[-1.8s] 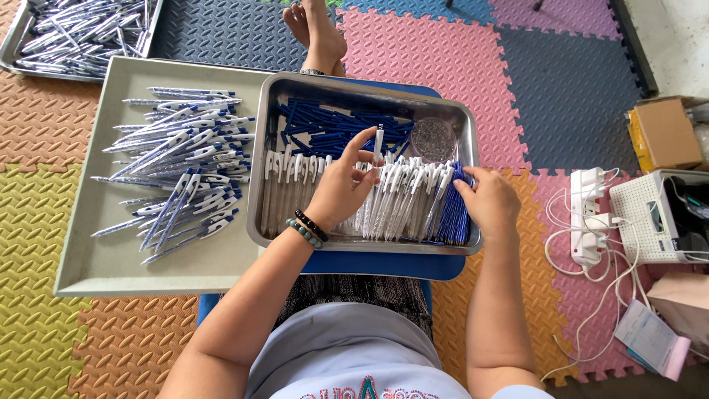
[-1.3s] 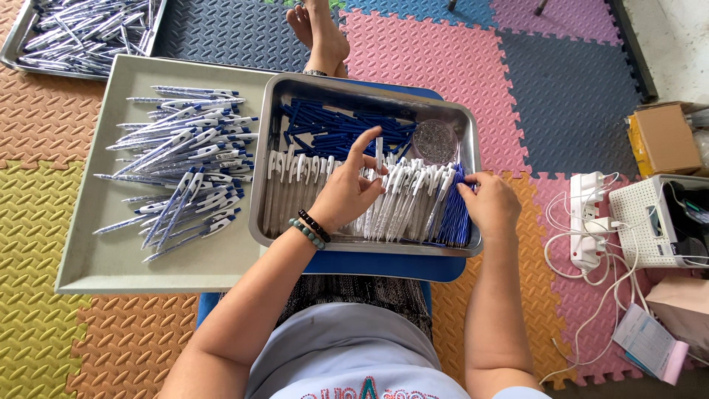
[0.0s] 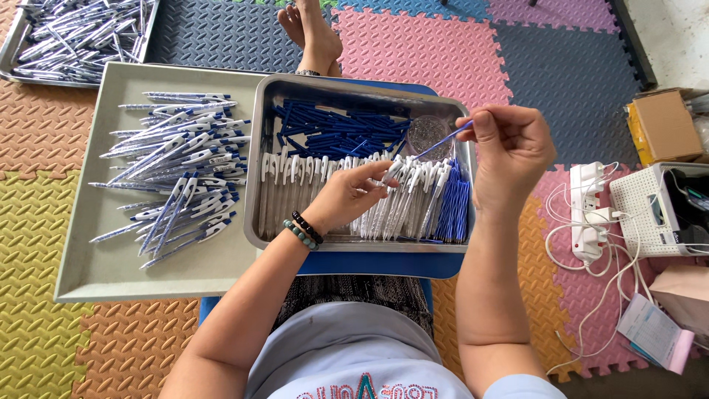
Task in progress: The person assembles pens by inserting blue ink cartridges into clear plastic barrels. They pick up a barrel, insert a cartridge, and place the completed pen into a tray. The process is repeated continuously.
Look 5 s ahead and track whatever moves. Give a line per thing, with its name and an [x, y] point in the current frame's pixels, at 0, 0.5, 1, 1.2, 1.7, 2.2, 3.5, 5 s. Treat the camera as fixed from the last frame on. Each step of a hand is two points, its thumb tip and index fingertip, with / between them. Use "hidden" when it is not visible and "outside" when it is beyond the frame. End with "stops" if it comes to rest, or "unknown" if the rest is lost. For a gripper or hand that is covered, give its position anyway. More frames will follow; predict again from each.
clear pen barrel with white clip: [387, 177] [388, 172] [372, 155] [361, 149] [367, 154] [365, 159] [372, 156] [374, 154]
blue ink cartridge: [441, 141] [405, 149] hidden hidden hidden hidden hidden hidden
left hand: [381, 191]/[394, 162] [381, 190]/[393, 159] [372, 175]/[375, 139] [363, 171]/[363, 135] [366, 171]/[368, 143] [366, 170]/[372, 143] [372, 170]/[376, 140] [373, 167]/[377, 141]
right hand: [479, 109]/[491, 112] [413, 125]/[422, 123] [400, 130]/[402, 127] [394, 148]/[389, 143] [389, 126]/[389, 110] [391, 137]/[394, 133] [389, 118]/[391, 111] [392, 123]/[392, 114]

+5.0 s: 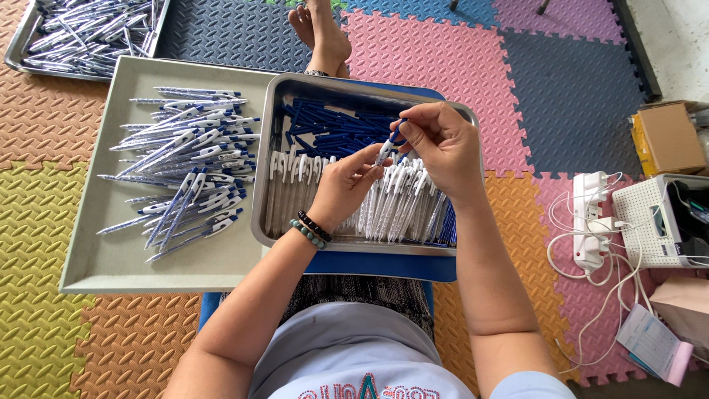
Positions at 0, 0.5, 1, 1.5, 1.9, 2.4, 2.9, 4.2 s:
dark blue pen plunger: [397, 132] [403, 132] [403, 136] [392, 144] [384, 142] [390, 141] [400, 138] hidden
left hand: [381, 168]/[385, 142] [382, 168]/[389, 150] [382, 168]/[387, 151] [383, 164]/[386, 149] [380, 167]/[383, 150] [383, 168]/[385, 150] [379, 164]/[385, 147] [377, 169]/[381, 156]
right hand: [403, 125]/[403, 116] [409, 125]/[409, 117] [411, 125]/[416, 119] [395, 139]/[397, 132] [383, 134]/[381, 124] [395, 133]/[398, 126] [404, 132]/[404, 131] [402, 136]/[403, 150]

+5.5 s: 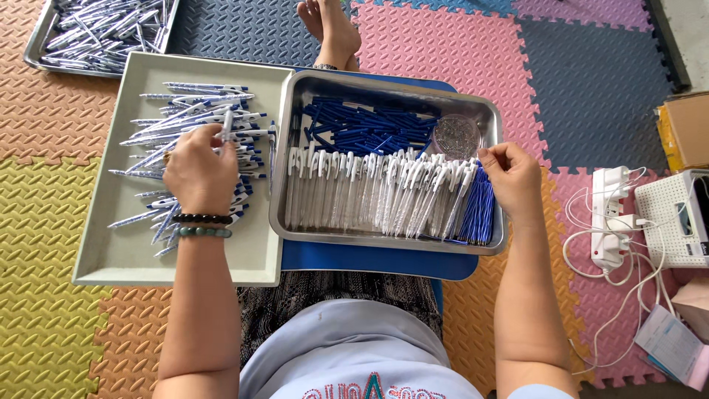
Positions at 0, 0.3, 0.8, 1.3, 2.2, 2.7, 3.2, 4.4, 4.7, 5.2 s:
clear pen barrel with white clip: [225, 135] [212, 164] [212, 164] hidden hidden hidden hidden hidden hidden hidden
pile of assembled blue and white pens: [195, 155] [195, 155] [195, 155] [195, 157] [197, 129] stops
small metal spring: hidden hidden hidden hidden hidden hidden hidden [459, 132] [461, 127] [410, 130]
left hand: [228, 145]/[220, 131] [285, 139]/[282, 127] [352, 175]/[354, 169] [246, 213]/[190, 179] [217, 192]/[232, 161] [299, 179]/[310, 160] [427, 216]/[419, 200] [386, 161]/[386, 144] [385, 163]/[386, 144] [393, 167]/[392, 147]
right hand: [482, 149]/[486, 159] [478, 152]/[482, 159] [468, 180]/[473, 174] [465, 178]/[470, 173] [468, 179]/[470, 174] [462, 176]/[464, 172] [460, 143]/[459, 137] [455, 123]/[462, 119] [455, 125]/[464, 117] [411, 126]/[423, 118]

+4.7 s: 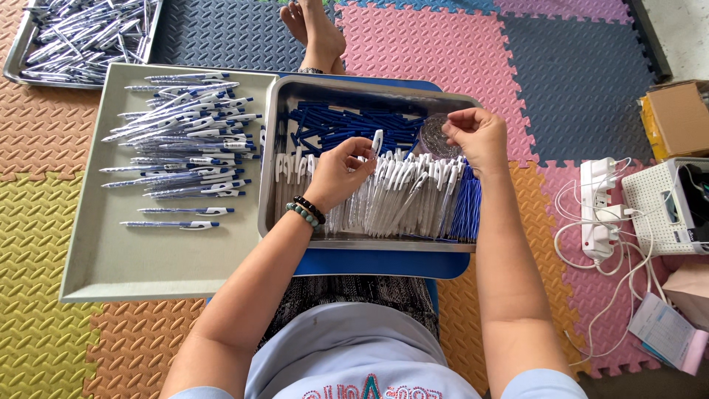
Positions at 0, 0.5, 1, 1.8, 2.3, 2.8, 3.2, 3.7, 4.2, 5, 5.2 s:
small metal spring: [448, 125] [396, 130] [390, 142] hidden hidden hidden hidden hidden hidden hidden hidden
blue ink cartridge: hidden hidden hidden hidden hidden hidden hidden [461, 130] [404, 126] hidden hidden
left hand: [372, 163]/[373, 145] [381, 167]/[379, 148] [380, 169]/[382, 150] [369, 163]/[375, 123] [373, 168]/[378, 127] [373, 169]/[376, 131] [379, 167]/[379, 146] [383, 170]/[383, 154] [384, 170]/[383, 153] [374, 160]/[370, 140] [369, 155]/[366, 137]
right hand: [440, 123]/[450, 115] [396, 126]/[407, 117] [388, 139]/[395, 132] [447, 205]/[453, 200] [441, 205]/[448, 205] [441, 206]/[448, 205] [435, 204]/[445, 197] [453, 139]/[483, 106] [407, 125]/[423, 97] [404, 137]/[406, 130] [397, 132]/[399, 126]

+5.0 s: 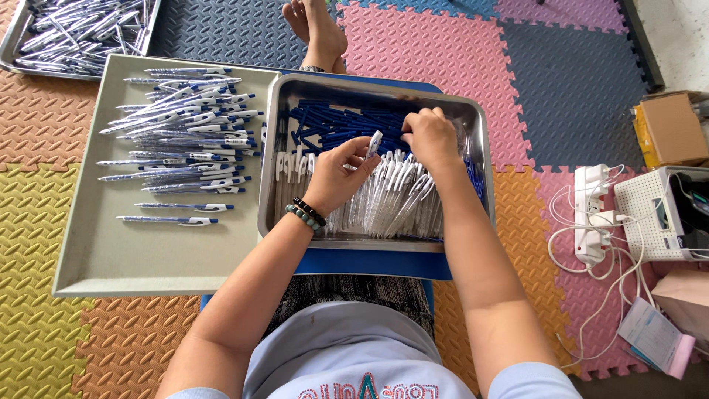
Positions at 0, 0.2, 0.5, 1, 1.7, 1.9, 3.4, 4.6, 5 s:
clear pen barrel with white clip: [371, 149] [366, 146] [369, 148] [377, 151] [377, 149] [377, 149] [378, 150] [231, 142] [182, 207]
left hand: [375, 160]/[372, 140] [370, 155]/[368, 137] [372, 156]/[371, 137] [376, 161]/[376, 142] [379, 159]/[379, 138] [380, 159]/[378, 139] [377, 160]/[378, 140] [226, 146]/[235, 129] [254, 161]/[261, 145]
right hand: [404, 138]/[406, 131] [399, 133]/[401, 127] [406, 126]/[405, 123] [398, 128]/[406, 111] [393, 117]/[394, 110] [388, 124]/[392, 118] [395, 131]/[392, 130] [465, 147]/[466, 142] [455, 145]/[454, 141]

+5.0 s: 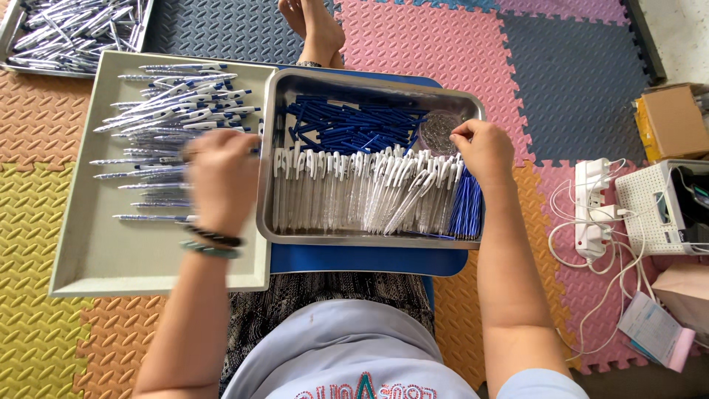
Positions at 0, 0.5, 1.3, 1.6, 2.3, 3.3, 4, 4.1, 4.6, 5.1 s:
clear pen barrel with white clip: hidden hidden [372, 187] [382, 166] [387, 161] [387, 162] [393, 168] [393, 167] [375, 152] [370, 148]
small metal spring: hidden hidden [439, 134] [420, 132] [400, 143] hidden hidden hidden hidden hidden
blue ink cartridge: hidden hidden hidden hidden hidden [463, 201] [438, 140] [432, 141] hidden hidden
left hand: [252, 157]/[258, 141] [390, 198]/[379, 184] [376, 200]/[371, 187] [381, 183]/[382, 163] [384, 174]/[388, 153] [383, 176]/[388, 154] [387, 182]/[393, 161] [386, 181]/[393, 162] [375, 166]/[378, 144] [368, 163]/[369, 141]
right hand: [454, 139]/[454, 135] [465, 145]/[466, 142] [442, 136]/[442, 128] [420, 127]/[428, 121] [400, 142]/[409, 136] [469, 191]/[471, 192] [457, 132]/[478, 119] [446, 135]/[463, 120] [407, 108]/[404, 105] [405, 135]/[407, 131]

